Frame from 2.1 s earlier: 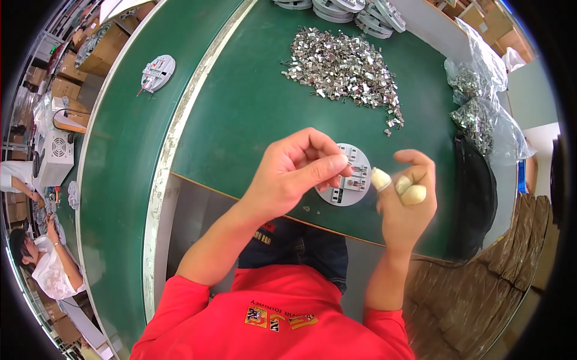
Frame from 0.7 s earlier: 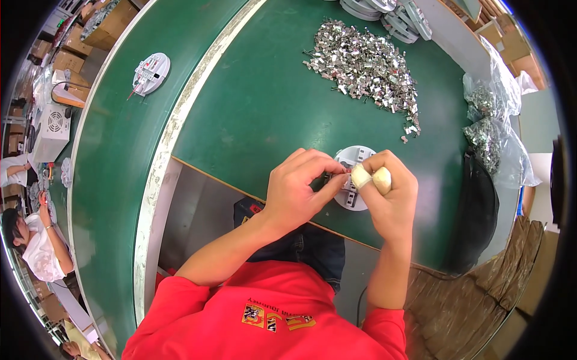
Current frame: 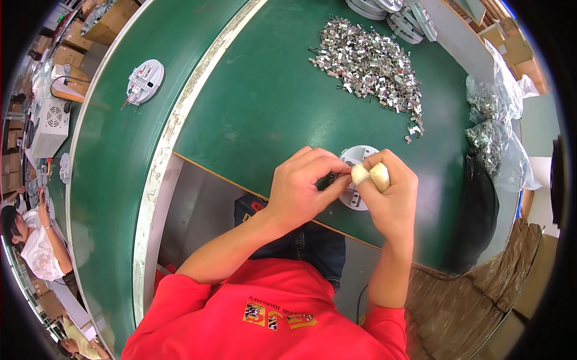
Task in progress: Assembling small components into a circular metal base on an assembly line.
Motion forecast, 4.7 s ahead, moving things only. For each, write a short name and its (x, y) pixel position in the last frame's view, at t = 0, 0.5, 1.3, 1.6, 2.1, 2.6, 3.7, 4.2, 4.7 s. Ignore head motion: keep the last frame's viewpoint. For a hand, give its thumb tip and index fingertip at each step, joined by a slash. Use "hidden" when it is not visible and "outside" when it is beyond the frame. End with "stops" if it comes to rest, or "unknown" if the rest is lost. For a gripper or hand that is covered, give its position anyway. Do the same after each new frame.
round grey socket base: (362, 177) (355, 178) (346, 179) (347, 183) (352, 182) (357, 181) stops
thin metal pressing tool: hidden hidden hidden hidden hidden (401, 234) hidden (409, 200) (406, 198)
small metal contact clip: (351, 170) (360, 180) hidden hidden hidden hidden hidden hidden hidden
small metal contact clip: hidden hidden hidden hidden hidden hidden (397, 192) (355, 180) (352, 178)
left hand: (345, 178)/(343, 169) (341, 179)/(336, 174) (332, 183)/(329, 177) (332, 188)/(331, 179) (336, 187)/(336, 180) (346, 180)/(346, 172) (373, 203)/(388, 196) (341, 180)/(346, 172) (337, 181)/(350, 172)
right hand: (359, 177)/(366, 170) (371, 191)/(370, 180) (348, 196)/(349, 187) (346, 196)/(349, 191) (352, 207)/(352, 189) (352, 208)/(360, 190) (388, 201)/(394, 194) (358, 195)/(363, 190) (355, 196)/(354, 190)

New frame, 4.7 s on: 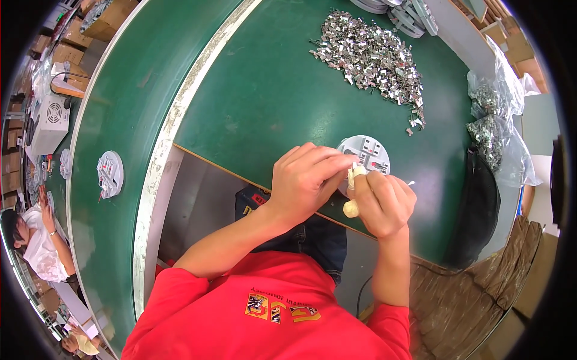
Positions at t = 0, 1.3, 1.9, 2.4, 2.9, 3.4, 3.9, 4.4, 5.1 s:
round grey socket base: (362, 166) (357, 168) (355, 169) (361, 164) (361, 175) (356, 172) (352, 170) (356, 173) (89, 141)
thin metal pressing tool: (410, 184) hidden hidden hidden (369, 189) (354, 177) (344, 176) (353, 177) (379, 218)
small metal contact clip: (355, 164) (353, 178) (353, 176) hidden hidden hidden hidden hidden hidden
left hand: (339, 167)/(352, 158) (341, 180)/(342, 168) (339, 180)/(338, 170) (343, 174)/(343, 167) (348, 176)/(345, 165) (343, 175)/(337, 170) (341, 173)/(335, 168) (345, 176)/(340, 169) (87, 161)/(82, 160)
right hand: (358, 182)/(358, 176) (359, 189)/(363, 178) (361, 188)/(360, 176) (360, 178)/(362, 173) (450, 211)/(400, 203) (432, 217)/(384, 201) (416, 206)/(372, 190) (432, 192)/(389, 180) (464, 235)/(437, 231)

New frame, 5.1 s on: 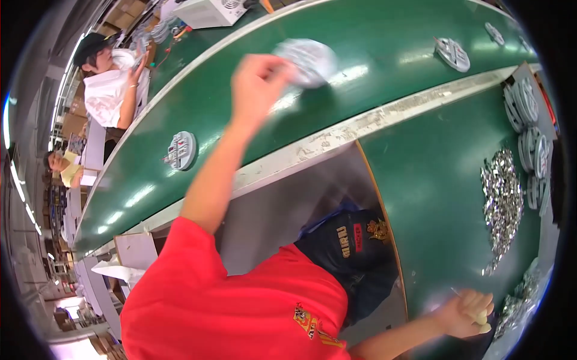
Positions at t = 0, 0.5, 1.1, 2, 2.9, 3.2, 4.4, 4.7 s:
round grey socket base: (305, 62) (195, 73) stops
round grey socket base: (181, 150) (181, 150) (443, 215) (465, 266) (456, 259) (456, 259) (452, 250) (450, 248)
small metal contact clip: hidden hidden hidden hidden (491, 269) (489, 272) (466, 248) (459, 244)
left hand: (291, 75)/(282, 67) (193, 119)/(181, 100) (424, 236)/(455, 188) (486, 260)/(486, 252) (495, 262)/(488, 265) (478, 253)/(481, 245) (457, 241)/(461, 236) (455, 239)/(458, 233)
right hand: (488, 325)/(478, 316) (498, 309)/(483, 302) (457, 259)/(475, 248) (460, 275)/(481, 264) (483, 274)/(498, 272) (484, 272)/(492, 272) (465, 255)/(469, 255) (454, 256)/(462, 250)

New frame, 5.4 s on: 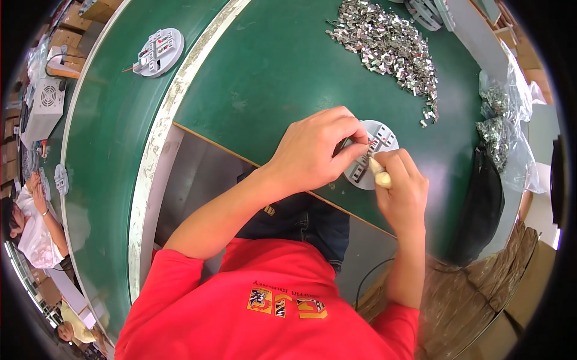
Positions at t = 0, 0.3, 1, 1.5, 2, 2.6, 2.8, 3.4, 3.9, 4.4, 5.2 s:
round grey socket base: (371, 155) (375, 156) (372, 155) (370, 154) (369, 154) (367, 156) (368, 153) (380, 156) (382, 148) stops
thin metal pressing tool: hidden hidden hidden hidden hidden hidden hidden hidden (431, 201) (443, 217) hidden
left hand: (361, 147)/(357, 141) (371, 150)/(367, 143) (365, 146)/(359, 144) (362, 146)/(358, 143) (360, 149)/(358, 144) (356, 151)/(354, 147) (356, 149)/(357, 142) (378, 156)/(384, 150) (378, 150)/(382, 145) (390, 109)/(393, 98) (431, 91)/(423, 94)
right hand: (378, 171)/(377, 159) (388, 173)/(390, 164) (382, 170)/(382, 161) (378, 167)/(380, 158) (372, 170)/(378, 160) (365, 170)/(371, 160) (363, 166)/(369, 161) (396, 177)/(401, 162) (384, 177)/(390, 155) (396, 192)/(401, 168) (440, 162)/(455, 142)

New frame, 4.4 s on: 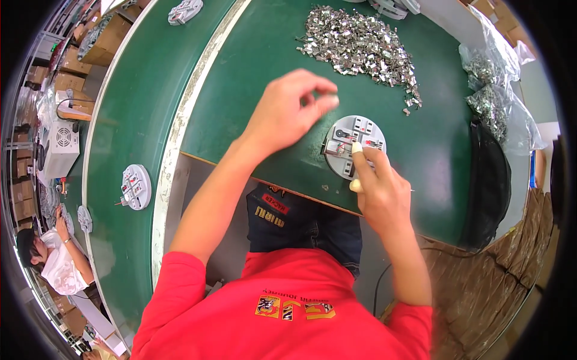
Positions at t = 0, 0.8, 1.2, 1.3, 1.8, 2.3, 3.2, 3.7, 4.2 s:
round grey socket base: (355, 148) (355, 146) (355, 146) (355, 146) (355, 146) (348, 145) (332, 146) (327, 150) (322, 147)
thin metal pressing tool: (412, 190) hidden hidden hidden hidden hidden hidden hidden (303, 151)
small metal contact clip: hidden (358, 82) (363, 112) (372, 124) (341, 139) (339, 143) (319, 148) hidden hidden
left hand: (332, 105)/(333, 96) (356, 79)/(353, 84) (346, 110)/(342, 103) (336, 124)/(330, 111) (332, 141)/(335, 130) (324, 146)/(323, 137) (309, 151)/(307, 144) stops
right hand: (360, 176)/(356, 153) (385, 137)/(389, 114) (370, 130)/(375, 116) (368, 137)/(375, 124) (340, 150)/(351, 139) (342, 154)/(346, 147) (332, 156)/(326, 147) (322, 158)/(331, 151) (376, 153)/(341, 152)

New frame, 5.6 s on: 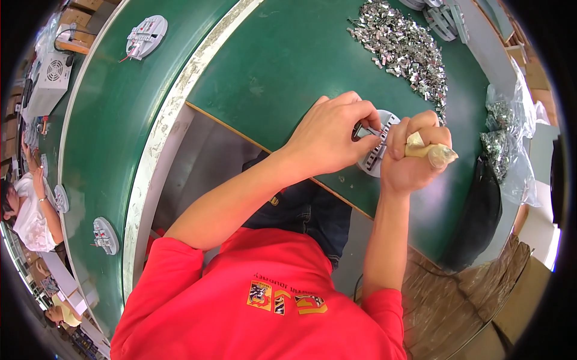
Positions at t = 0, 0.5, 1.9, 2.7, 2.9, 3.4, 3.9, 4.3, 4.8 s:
round grey socket base: (379, 144) (178, 99) (58, 127) stops
round grey socket base: (105, 236) (105, 236) (367, 139) (412, 150) (416, 149) (420, 150) (420, 150) (414, 145) (409, 141)
thin metal pressing tool: (383, 140) (403, 195) hidden hidden hidden hidden hidden hidden hidden
small metal contact clip: hidden hidden hidden hidden (427, 68) (457, 123) (457, 155) (436, 135) (422, 135)
left hand: (375, 142)/(373, 127) (128, 142)/(117, 129) (351, 183)/(364, 110) (442, 108)/(432, 102) (426, 62)/(419, 58) (458, 116)/(447, 118) (445, 140)/(440, 131) (410, 142)/(414, 132) (403, 137)/(407, 127)
right hand: (449, 157)/(417, 145) (501, 244)/(473, 223) (391, 170)/(416, 138) (428, 172)/(448, 149) (428, 172)/(449, 150) (453, 153)/(476, 139) (454, 163)/(465, 161) (432, 152)/(442, 148) (422, 145)/(431, 142)

